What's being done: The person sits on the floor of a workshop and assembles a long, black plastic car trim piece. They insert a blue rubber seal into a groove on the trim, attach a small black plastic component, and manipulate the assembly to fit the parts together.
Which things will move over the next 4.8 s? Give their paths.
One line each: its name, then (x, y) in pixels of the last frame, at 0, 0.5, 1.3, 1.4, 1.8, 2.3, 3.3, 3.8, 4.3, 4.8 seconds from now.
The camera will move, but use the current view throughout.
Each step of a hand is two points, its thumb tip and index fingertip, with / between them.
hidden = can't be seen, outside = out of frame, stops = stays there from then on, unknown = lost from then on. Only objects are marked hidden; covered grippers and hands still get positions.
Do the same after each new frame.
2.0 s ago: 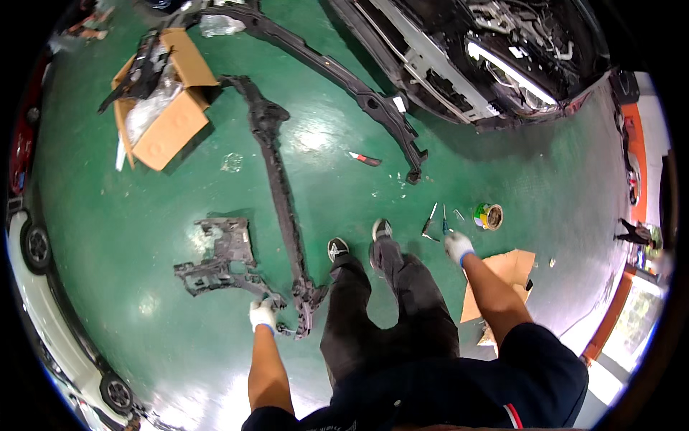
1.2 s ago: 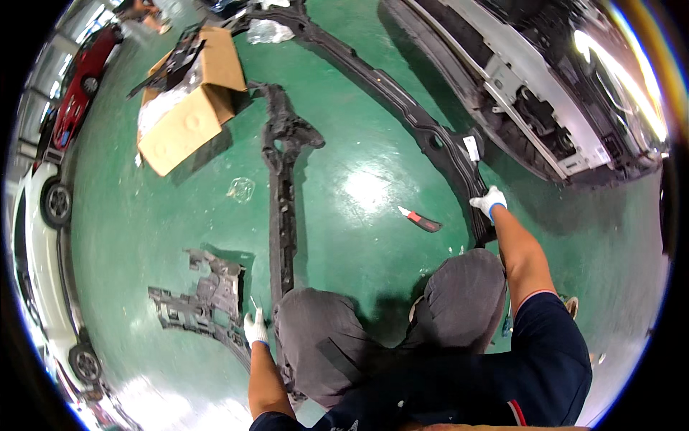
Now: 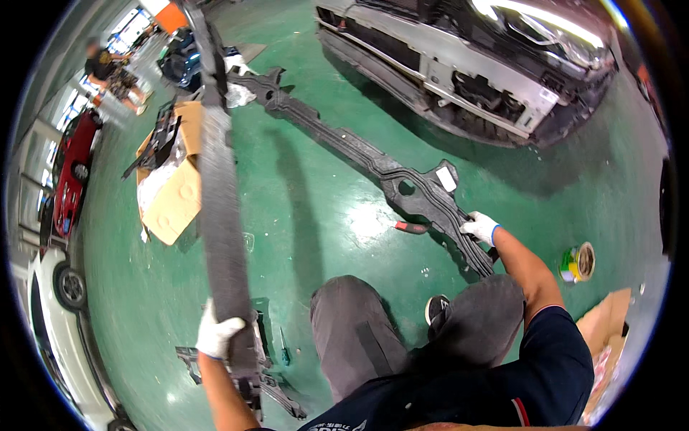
long dark gray foam bumper trim: (224, 237) (249, 146) (367, 235) (368, 234) (357, 236) (333, 216) (306, 172) (313, 187) (340, 177) (397, 228)
long black foam bumper trim with white label: (339, 140) (351, 154) (347, 139) stops
blue rubber tube with black end connectors: hidden hidden (364, 237) (365, 238) (354, 243) (328, 226) (316, 189) (315, 194) (335, 187) (400, 231)
left hand: (243, 322)/(228, 292) (199, 262)/(159, 191) (358, 239)/(382, 217) (354, 241)/(381, 214) (335, 250)/(358, 215) (300, 225)/(324, 188) (298, 180)/(316, 162) (286, 180)/(304, 161) (293, 189)/(308, 159) (332, 207)/(349, 192)
right hand: (461, 228)/(465, 218) (470, 242)/(476, 234) (457, 304)/(455, 301) (488, 257)/(480, 256) (450, 275)/(448, 272) (436, 274)/(434, 273) (456, 288)/(454, 291) (466, 333)/(464, 333) (447, 257)/(454, 260) (478, 320)/(478, 324)

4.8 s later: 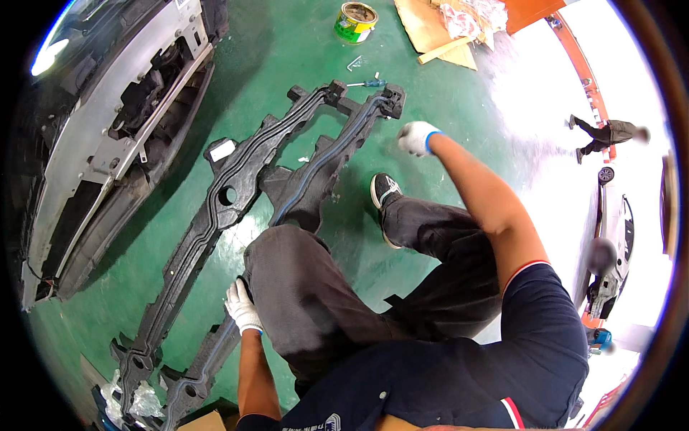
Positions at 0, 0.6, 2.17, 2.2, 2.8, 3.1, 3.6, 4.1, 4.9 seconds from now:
long dark gray foam bumper trim: (278, 224) (273, 228) (276, 224) (277, 222) (306, 202) (310, 192) (320, 179) (317, 178) (306, 192)
blue rubber tube with black end connectors: (280, 220) (275, 225) (278, 221) (280, 219) (323, 183) (328, 177) hidden hidden (325, 180)
left hand: (256, 298)/(237, 279) (250, 288)/(235, 275) (235, 265)/(212, 255) (231, 255)/(206, 245) (394, 128)/(380, 128) (390, 126)/(383, 127) (384, 127)/(380, 126) (381, 131)/(380, 126) (389, 136)/(390, 130)
right hand: (400, 145)/(401, 144) (392, 105)/(397, 95) (391, 110)/(396, 92) (391, 109)/(395, 88) (385, 142)/(392, 109) (383, 141)/(393, 109) (390, 141)/(394, 107) (389, 139)/(395, 106) (394, 136)/(390, 123)

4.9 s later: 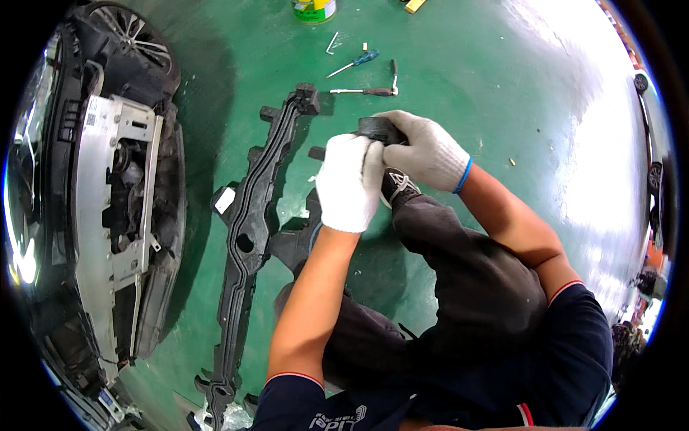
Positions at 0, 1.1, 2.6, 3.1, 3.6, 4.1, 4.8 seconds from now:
long dark gray foam bumper trim: (295, 259) (303, 249) (338, 267) (326, 272) (303, 273) (297, 276) (288, 289)
blue rubber tube with black end connectors: (313, 237) (315, 219) (347, 178) (334, 203) (289, 255) (284, 278) (269, 359)
left hand: (378, 152)/(376, 144) (364, 156)/(366, 146) (316, 142)/(321, 135) (244, 202)/(264, 187) (178, 331)/(194, 311) (173, 375)/(185, 365) (197, 416)/(198, 412)
right hand: (385, 149)/(380, 125) (389, 126)/(383, 123) (392, 125)/(386, 120) (405, 117)/(406, 112) (442, 98)/(446, 93) (464, 93)/(468, 92) (455, 91)/(458, 86)

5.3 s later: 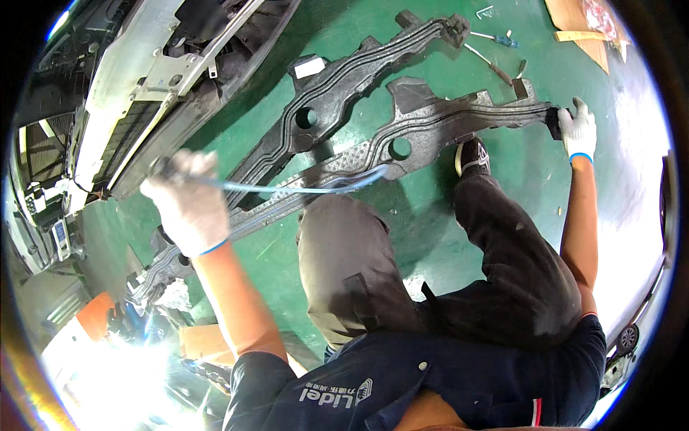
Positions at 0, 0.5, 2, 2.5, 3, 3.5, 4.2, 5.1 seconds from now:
long dark gray foam bumper trim: (307, 185) (294, 203) (300, 211) (275, 233) (288, 241) (288, 236) (285, 250) (303, 231)
blue rubber tube with black end connectors: (323, 191) (393, 167) (340, 193) (294, 221) (298, 225) (290, 223) (293, 235) (245, 308)
left hand: (144, 176)/(170, 158) (383, 126)/(365, 99) (325, 191)/(311, 180) (330, 205)/(317, 175) (329, 197)/(325, 191) (298, 200)/(313, 200) (289, 227)/(294, 214) (212, 331)/(218, 318)
right hand: (566, 109)/(576, 99) (399, 164)/(389, 121) (397, 164)/(399, 156) (389, 164)/(393, 159) (303, 200)/(294, 194) (282, 226)/(279, 223) (315, 235)/(306, 217) (374, 202)/(328, 178)

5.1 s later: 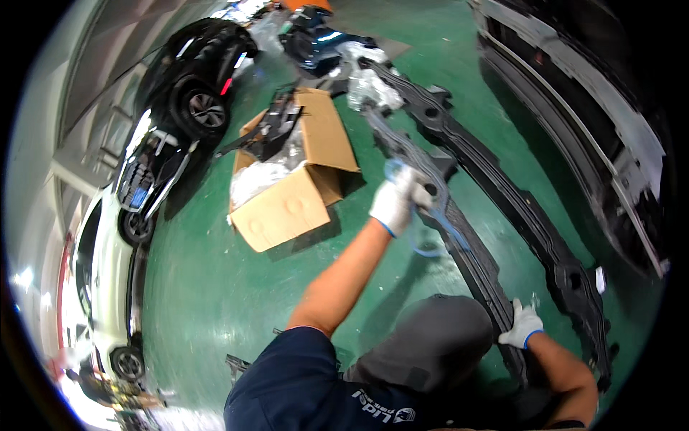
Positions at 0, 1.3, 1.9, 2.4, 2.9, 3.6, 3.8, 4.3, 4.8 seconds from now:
long dark gray foam bumper trim: (481, 275) (496, 348) (492, 351) (486, 352) (489, 362) (500, 317) (503, 321) (501, 333) (466, 299)
blue rubber tube with black end connectors: (441, 221) (443, 289) (408, 259) (410, 252) (430, 279) (429, 284) (427, 269) (363, 236) (377, 249)
left hand: (410, 170)/(421, 179) (438, 263)/(430, 258) (430, 215)/(427, 224) (402, 187)/(407, 194) (449, 247)/(437, 233) (450, 241)/(443, 244) (445, 224)/(443, 227) (340, 176)/(343, 183) (343, 205)/(346, 211)
right hand: (501, 341)/(520, 297) (521, 378)/(529, 353) (520, 384)/(531, 365) (516, 388)/(526, 368) (515, 386)/(524, 367) (444, 300)/(464, 257) (458, 295)/(480, 253) (457, 290)/(475, 254) (451, 277)/(474, 237)

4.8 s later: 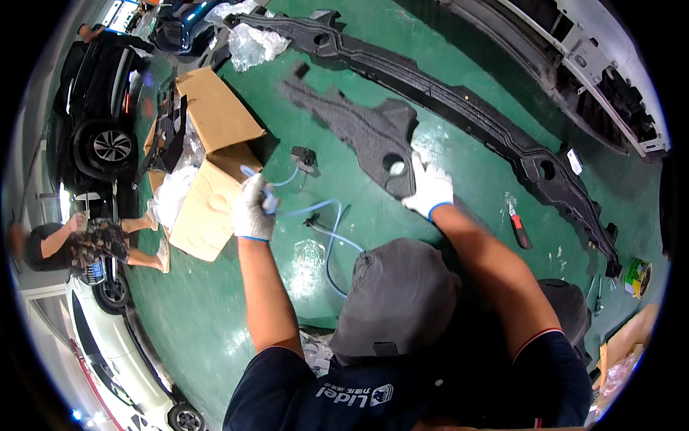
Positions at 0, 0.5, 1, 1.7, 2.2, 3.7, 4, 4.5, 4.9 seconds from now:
long dark gray foam bumper trim: (431, 210) (442, 223) (449, 232) stops
long black foam bumper trim with white label: (444, 96) (444, 96) (444, 96) (461, 104) (520, 137) (576, 216) (578, 221) stops
blue rubber tube with black end connectors: (312, 208) (365, 233) (378, 187) (516, 208) (594, 264) (596, 330) (585, 314) (589, 313) (586, 303)
left hand: (254, 177)/(261, 182) (291, 221)/(292, 227) (269, 206)/(273, 206) (558, 141)/(548, 138) (619, 240)/(620, 228) (596, 332)/(610, 312) (600, 310)/(606, 307) (605, 320)/(607, 321) (603, 321)/(618, 313)
right hand: (408, 203)/(418, 152) (405, 194)/(418, 156) (440, 163)/(446, 149) (614, 277)/(609, 273) (609, 293)/(609, 284) (595, 332)/(602, 317) (595, 335)/(603, 318) stops

